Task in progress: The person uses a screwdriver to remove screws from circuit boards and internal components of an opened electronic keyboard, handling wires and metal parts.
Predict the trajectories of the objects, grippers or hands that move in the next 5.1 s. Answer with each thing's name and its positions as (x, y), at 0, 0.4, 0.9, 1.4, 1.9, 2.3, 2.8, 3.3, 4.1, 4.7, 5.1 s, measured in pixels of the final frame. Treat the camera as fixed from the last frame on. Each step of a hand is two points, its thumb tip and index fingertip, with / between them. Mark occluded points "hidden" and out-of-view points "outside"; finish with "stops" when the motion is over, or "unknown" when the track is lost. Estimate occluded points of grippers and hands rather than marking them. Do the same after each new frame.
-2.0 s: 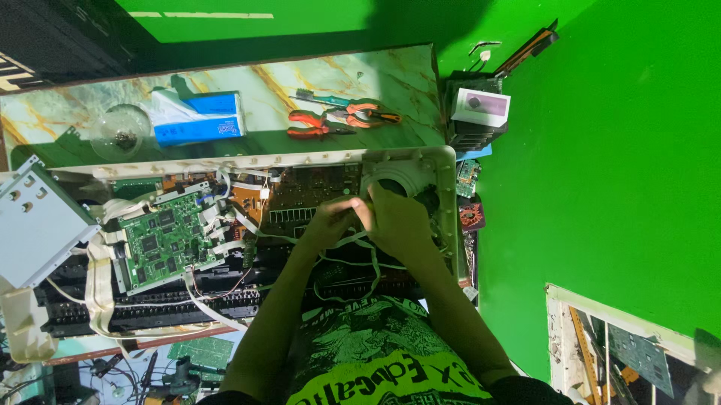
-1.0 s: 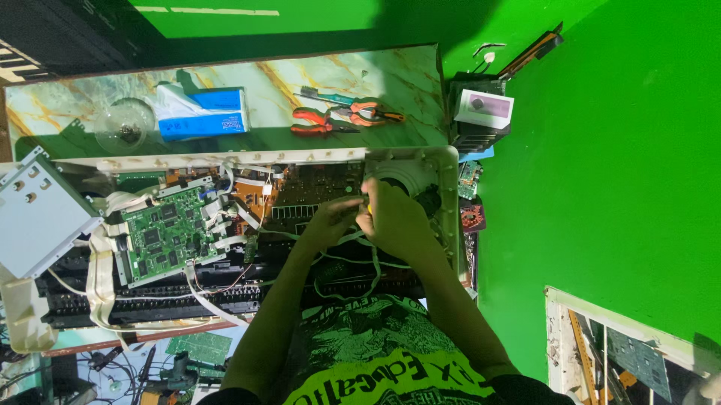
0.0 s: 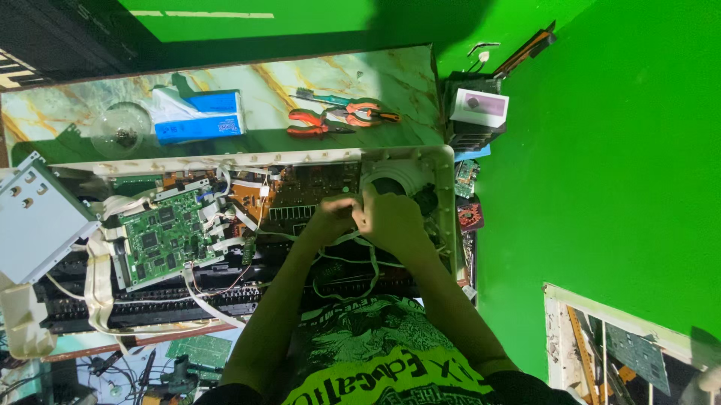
red screwdriver with yellow cap: (363, 209) (363, 205) (362, 208) (363, 206) (363, 204) (363, 202) (362, 200) (358, 199) stops
left hand: (362, 222)/(362, 217) (361, 219)/(367, 199) (356, 217)/(360, 206) (356, 217)/(351, 208) (362, 211)/(358, 202) (357, 214)/(361, 199) (355, 221)/(359, 198) (353, 213)/(349, 202) (352, 211)/(348, 201) stops
right hand: (356, 203)/(370, 198) (359, 214)/(368, 200) (355, 209)/(365, 205) (347, 201)/(359, 177) (356, 202)/(366, 182) (359, 209)/(360, 180) (352, 205)/(362, 184) (348, 198)/(361, 177) (345, 206)/(358, 177) (345, 200)/(357, 175) (350, 196)/(366, 175)

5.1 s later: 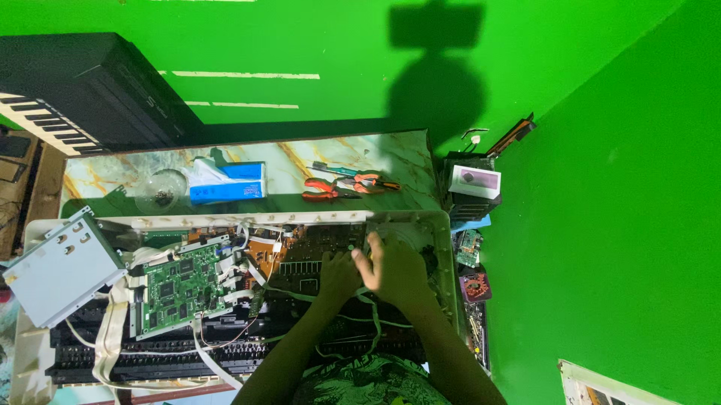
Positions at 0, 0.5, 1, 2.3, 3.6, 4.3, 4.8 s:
red screwdriver with yellow cap: (362, 260) (359, 262) (357, 264) (366, 310) hidden (348, 309) (348, 309)
left hand: (360, 268)/(356, 264) (364, 269)/(358, 261) (369, 260)/(367, 246) (343, 303)/(346, 304) (292, 335)/(297, 335) (135, 341)/(138, 332) (122, 284)/(122, 276)
right hand: (359, 255)/(374, 237) (360, 263)/(362, 246) (355, 275)/(346, 251) (381, 328)/(381, 311) (298, 346)/(295, 335) (177, 326)/(182, 317) (165, 271)/(165, 265)

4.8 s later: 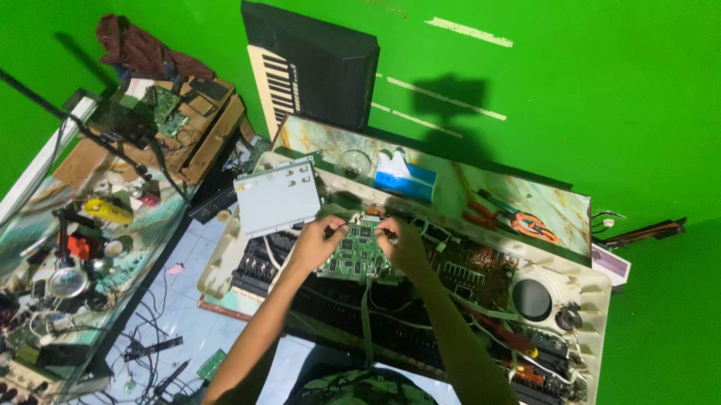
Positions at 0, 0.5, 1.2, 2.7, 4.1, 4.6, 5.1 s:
left hand: (345, 229)/(342, 222) (355, 162)/(357, 158) (353, 170)/(349, 164) (347, 173)/(344, 166) (364, 204)/(365, 196) (396, 300)/(401, 279) (412, 325)/(420, 305)
right hand: (379, 234)/(380, 229) (374, 168)/(377, 164) (370, 171)/(376, 166) (376, 171)/(371, 163) (395, 218)/(400, 201) (426, 313)/(438, 289) (464, 332)/(470, 315)

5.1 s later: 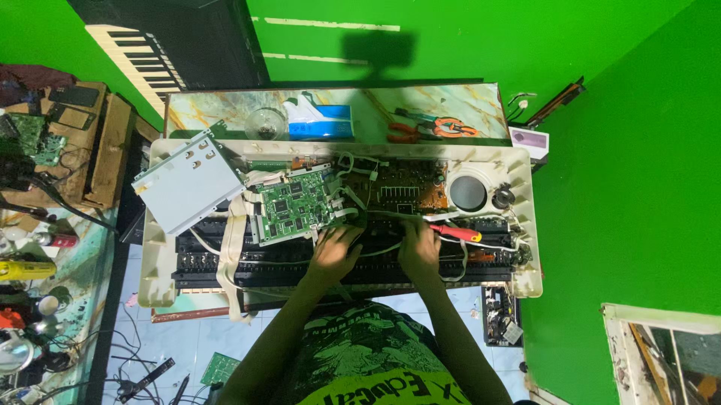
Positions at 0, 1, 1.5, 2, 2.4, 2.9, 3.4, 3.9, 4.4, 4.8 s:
red screwdriver with yellow cap: (455, 232) (443, 234) (471, 253) (485, 258) (472, 248) (470, 242) stops
left hand: (360, 247)/(360, 228) (446, 245)/(449, 230) (466, 249)/(471, 237) (466, 246)/(464, 239) (438, 226)/(434, 215) (437, 233)/(437, 224) (442, 220)/(430, 207) (442, 209)/(432, 207) (435, 207)/(430, 206) (433, 210)/(427, 208)
right hand: (406, 234)/(405, 218) (464, 245)/(467, 228) (482, 265)/(481, 244) (490, 257)/(492, 245) (478, 247)/(482, 237) (474, 236)/(476, 230) (471, 232)/(471, 226) stops

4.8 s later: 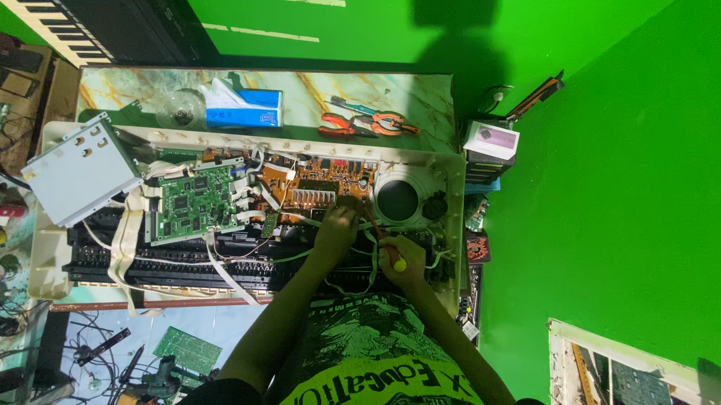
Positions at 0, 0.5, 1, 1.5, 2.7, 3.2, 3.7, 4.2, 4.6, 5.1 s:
red screwdriver with yellow cap: (391, 251) (389, 251) (394, 248) (392, 248) (390, 247) (391, 248) (388, 249) (394, 248) (377, 253) (343, 240)
left hand: (359, 218)/(355, 215) (364, 235)/(358, 213) (359, 236)/(354, 218) (358, 237)/(351, 215) (354, 239)/(355, 218) (356, 238)/(356, 225) (356, 238)/(355, 221) (310, 205)/(302, 182) (314, 204)/(308, 185) (287, 204)/(285, 192)
right hand: (381, 250)/(383, 242) (378, 252)/(380, 243) (384, 246)/(385, 238) (382, 248)/(385, 239) (379, 247)/(382, 237) (380, 249)/(382, 237) (379, 248)/(380, 239) (385, 245)/(386, 238) (369, 251)/(369, 241) (336, 239)/(337, 227)

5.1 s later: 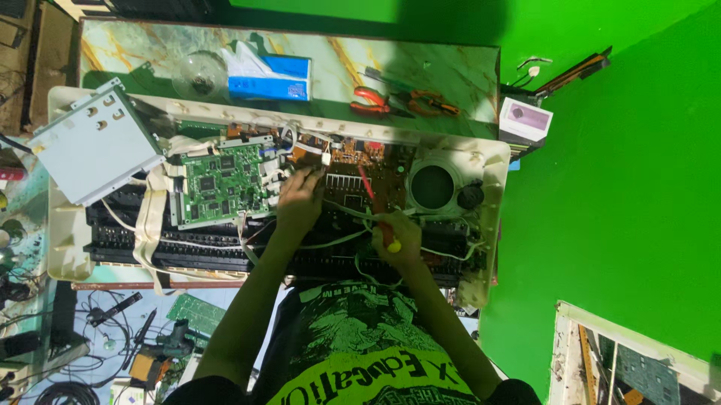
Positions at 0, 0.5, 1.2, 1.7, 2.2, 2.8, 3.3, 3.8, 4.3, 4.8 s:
red screwdriver with yellow cap: (385, 231) (363, 233) (368, 226) (393, 160) (371, 111) (354, 101) (355, 97) (345, 100) stops
left hand: (320, 187)/(318, 174) (326, 174)/(324, 157) (315, 147)/(316, 135) (320, 133)/(320, 119) (333, 109)/(336, 104) (338, 106)/(339, 101) (335, 110)/(337, 106) (329, 107)/(329, 87) (332, 105)/(328, 88) (331, 109)/(327, 93)
right hand: (377, 228)/(379, 217) (353, 229)/(357, 217) (357, 226)/(361, 210) (379, 165)/(387, 149) (359, 121)/(367, 102) (349, 112)/(347, 93) (350, 110)/(347, 92) (342, 113)/(338, 96) (339, 109)/(333, 93) (340, 109)/(334, 92)

